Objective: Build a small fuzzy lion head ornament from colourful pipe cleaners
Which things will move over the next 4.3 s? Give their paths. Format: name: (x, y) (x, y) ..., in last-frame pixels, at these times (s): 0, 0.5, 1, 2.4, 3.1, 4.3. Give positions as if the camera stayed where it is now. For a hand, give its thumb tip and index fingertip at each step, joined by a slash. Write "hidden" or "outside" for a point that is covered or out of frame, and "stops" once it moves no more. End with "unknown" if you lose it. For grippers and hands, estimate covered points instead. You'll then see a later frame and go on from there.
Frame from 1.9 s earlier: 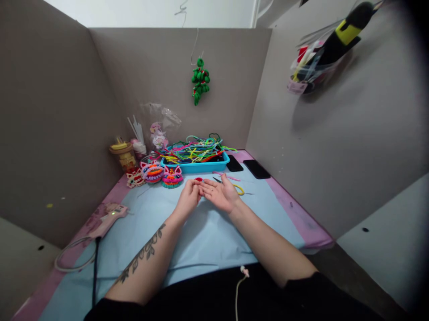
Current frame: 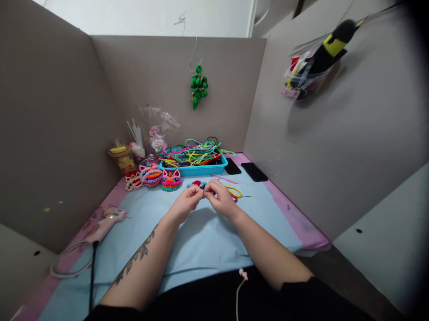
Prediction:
right hand: (207, 192)/(207, 196) (207, 191)/(207, 195) (204, 190)/(208, 194) (203, 189)/(205, 194) (210, 187)/(213, 186) (206, 190)/(206, 193)

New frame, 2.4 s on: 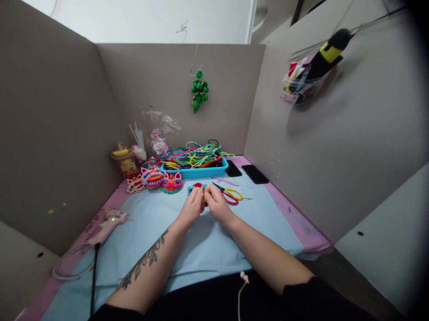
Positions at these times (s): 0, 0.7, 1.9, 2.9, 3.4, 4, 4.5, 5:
right hand: (205, 191)/(206, 196) (211, 189)/(214, 188) (207, 192)/(207, 195) (206, 194)/(202, 195) (206, 193)/(204, 197) stops

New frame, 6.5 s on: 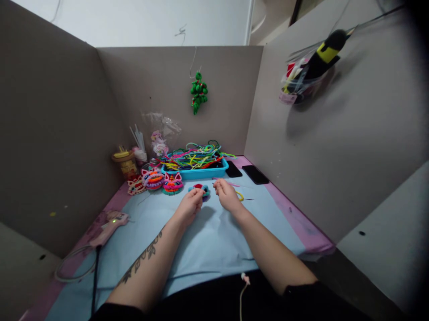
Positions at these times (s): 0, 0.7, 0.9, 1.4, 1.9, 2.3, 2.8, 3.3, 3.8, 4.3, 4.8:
right hand: (218, 185)/(214, 188) (208, 192)/(207, 192) (208, 193)/(206, 195) (211, 193)/(209, 196) (211, 190)/(210, 194) (213, 187)/(216, 187) (208, 191)/(206, 192) (210, 193)/(208, 196) (210, 192)/(209, 195) (214, 186)/(215, 188) (215, 186)/(216, 183)

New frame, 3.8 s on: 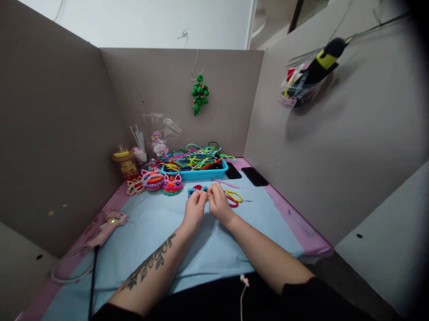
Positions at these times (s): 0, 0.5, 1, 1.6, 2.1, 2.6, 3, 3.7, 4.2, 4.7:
left hand: (208, 193)/(206, 200) (202, 188)/(199, 193) (205, 189)/(201, 193) (205, 189)/(203, 194) (208, 191)/(203, 198) (208, 192)/(203, 200) (208, 191)/(206, 199) (204, 190)/(201, 194) (205, 190)/(202, 194) (204, 189)/(205, 191)
right hand: (210, 193)/(209, 196) (214, 187)/(214, 189) (215, 187)/(216, 185) (211, 189)/(210, 188) (208, 194)/(206, 196) (210, 195)/(208, 197) (209, 193)/(207, 196) (213, 187)/(215, 185) (217, 182)/(217, 189) (205, 193)/(205, 195)

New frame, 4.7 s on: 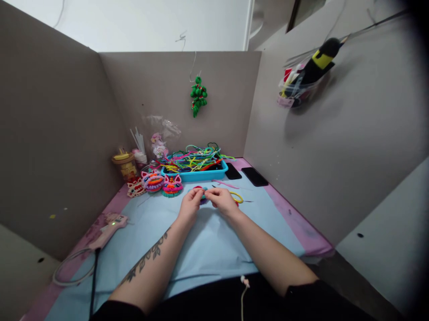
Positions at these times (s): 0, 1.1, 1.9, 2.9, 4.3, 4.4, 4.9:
tiny craft eye piece: (204, 192) (206, 193) (201, 191) (203, 193) (197, 193) (195, 195) (180, 194)
left hand: (204, 190)/(205, 192) (205, 195)/(206, 194) (204, 190)/(200, 194) (206, 192)/(203, 194) (197, 187)/(195, 194) (194, 190)/(193, 194) (179, 192)/(178, 190)
right hand: (205, 194)/(205, 196) (208, 195)/(207, 197) (214, 190)/(213, 194) (216, 186)/(215, 193) (218, 184)/(211, 184) stops

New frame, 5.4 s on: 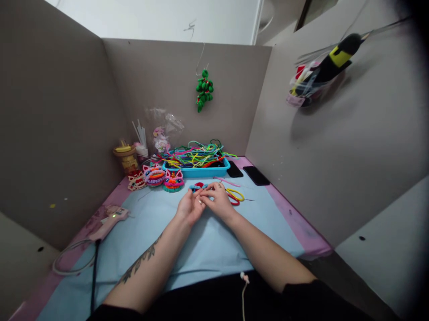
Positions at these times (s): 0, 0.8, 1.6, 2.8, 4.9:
pink hot glue gun: (112, 220) (112, 220) (112, 220) (112, 220) (141, 193)
left hand: (191, 189)/(202, 187) (196, 187)/(209, 187) (192, 184)/(204, 187) (208, 195)/(208, 195) (115, 213)/(114, 212)
right hand: (202, 196)/(199, 196) (203, 200)/(202, 201) (205, 197)/(204, 198) (208, 194)/(207, 196) (130, 203)/(132, 204)

